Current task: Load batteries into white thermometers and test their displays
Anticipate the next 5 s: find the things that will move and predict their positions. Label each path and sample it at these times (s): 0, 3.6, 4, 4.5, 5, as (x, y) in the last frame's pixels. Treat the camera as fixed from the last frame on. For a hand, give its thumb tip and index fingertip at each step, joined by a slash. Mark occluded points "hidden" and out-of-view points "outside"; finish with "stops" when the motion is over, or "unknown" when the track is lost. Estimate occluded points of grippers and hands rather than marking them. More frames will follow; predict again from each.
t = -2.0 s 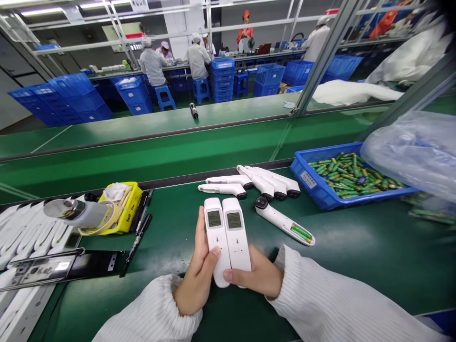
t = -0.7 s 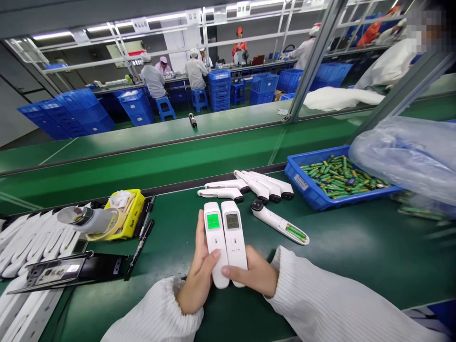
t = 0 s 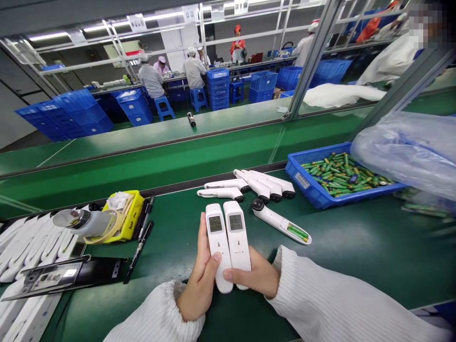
white thermometer: (281, 223) (250, 234) (229, 249) stops
left hand: (215, 246)/(202, 215) (150, 230)/(148, 207) (223, 245)/(209, 209) stops
right hand: (223, 274)/(212, 257) (246, 232)/(245, 228) (226, 254)/(226, 249) (229, 251)/(225, 251) (227, 256)/(224, 249)

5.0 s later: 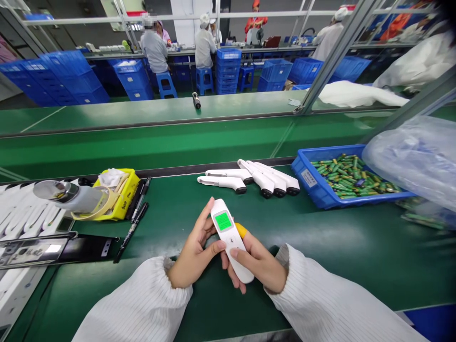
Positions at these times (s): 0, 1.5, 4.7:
white thermometer: (232, 241) (221, 236) hidden
left hand: (224, 238)/(211, 198) (225, 246)/(200, 195) (86, 199)/(89, 179)
right hand: (227, 247)/(223, 239) (224, 259)/(232, 261) (348, 153)/(349, 154)

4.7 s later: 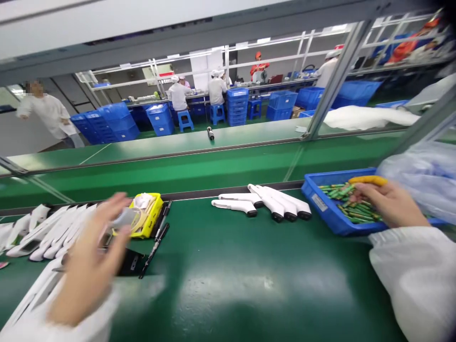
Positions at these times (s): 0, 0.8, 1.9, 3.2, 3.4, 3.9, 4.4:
white thermometer: (234, 205) (227, 238) (231, 232) (240, 249) (255, 265) (270, 269) (270, 269)
white thermometer: (239, 197) (239, 197) (239, 197) (239, 197) (239, 197) (243, 196) (223, 217)
pair of green batteries: hidden (291, 221) (255, 242) (241, 271) (254, 286) hidden hidden
left hand: (133, 217)/(135, 202) (234, 226)/(231, 227) (233, 229)/(221, 213) (242, 235)/(233, 217) (258, 250)/(254, 231) (252, 208)/(250, 194) (237, 213)/(228, 214)
right hand: (350, 179)/(352, 180) (297, 205)/(293, 207) (268, 236)/(258, 232) (313, 196)/(304, 191) (329, 201)/(320, 190) (316, 196)/(314, 194) (338, 174)/(336, 184)

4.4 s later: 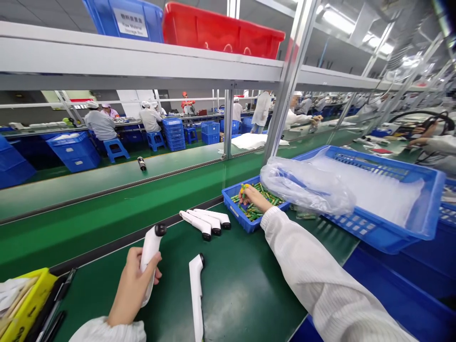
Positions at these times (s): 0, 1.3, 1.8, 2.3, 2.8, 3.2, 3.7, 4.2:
white thermometer: (197, 295) (197, 295) (197, 295) (197, 295) (197, 295) (227, 283) (217, 276) (201, 287)
white thermometer: (150, 261) (152, 292) (146, 283) (144, 285) (148, 293) (149, 297) (155, 313) (188, 303)
pair of green batteries: hidden hidden hidden hidden hidden (230, 307) (229, 290) hidden
pair of green batteries: (244, 197) hidden (165, 289) (167, 290) (169, 305) (166, 316) hidden hidden
left hand: (160, 251)/(153, 255) (148, 285)/(142, 264) (142, 278)/(137, 260) (145, 283)/(136, 266) (149, 296)/(142, 274) (149, 295)/(151, 264) (165, 290)/(156, 260) (196, 292)/(190, 269)
right hand: (238, 186)/(239, 193) (163, 305)/(165, 301) (173, 289)/(181, 294) (176, 289)/(176, 288) (160, 321)/(174, 300) (214, 275)/(228, 274) (218, 272)/(212, 254) (208, 286)/(200, 271)

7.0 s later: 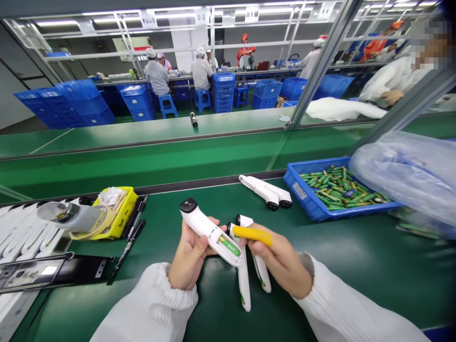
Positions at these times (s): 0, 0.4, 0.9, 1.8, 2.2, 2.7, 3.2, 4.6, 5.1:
white thermometer: (210, 233) (208, 234) (211, 238) (211, 249) (233, 267) (235, 279) stops
white thermometer: (260, 191) (260, 191) (260, 191) (260, 191) (260, 191) (262, 191) (245, 194) (217, 240) (218, 235)
pair of green batteries: hidden hidden hidden hidden hidden hidden (335, 179) (248, 259) (238, 252)
left hand: (209, 230)/(203, 216) (215, 238)/(202, 219) (215, 245)/(198, 212) (207, 232)/(199, 207) (223, 233)/(215, 218) (254, 195)/(266, 189) (245, 195)/(248, 194) (217, 239)/(208, 216) (215, 232)/(209, 214)
right hand: (253, 241)/(238, 247) (240, 254)/(231, 259) (231, 259)/(238, 259) (313, 196)/(305, 181) (305, 197)/(297, 187) (308, 187)/(305, 186) (343, 170)/(331, 170) (237, 257)/(228, 252) (246, 246)/(233, 244)

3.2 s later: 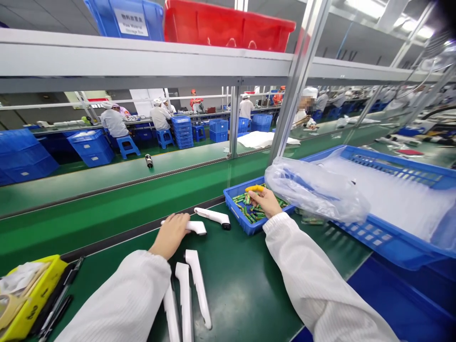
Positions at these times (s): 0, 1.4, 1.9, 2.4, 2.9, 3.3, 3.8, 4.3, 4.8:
white thermometer: (188, 226) (151, 286) (152, 280) (144, 282) (148, 289) (143, 287) (132, 310) (155, 307) (152, 316)
pair of green batteries: (248, 198) (178, 295) (165, 292) (160, 291) (163, 305) (150, 308) hidden hidden hidden
left hand: (188, 227)/(190, 226) (142, 286)/(141, 263) (141, 278)/(142, 260) (136, 284)/(131, 265) (142, 295)/(138, 268) (132, 281)/(137, 257) (132, 294)/(125, 269) (167, 262)/(166, 248) (205, 221)/(208, 220)
right hand: (247, 191)/(247, 190) (168, 298)/(159, 296) (172, 282)/(164, 285) (165, 302)/(159, 288) (156, 332)/(166, 302) (166, 294)/(174, 286) (245, 215)/(239, 207) (242, 209)/(243, 207) (244, 197)/(250, 201)

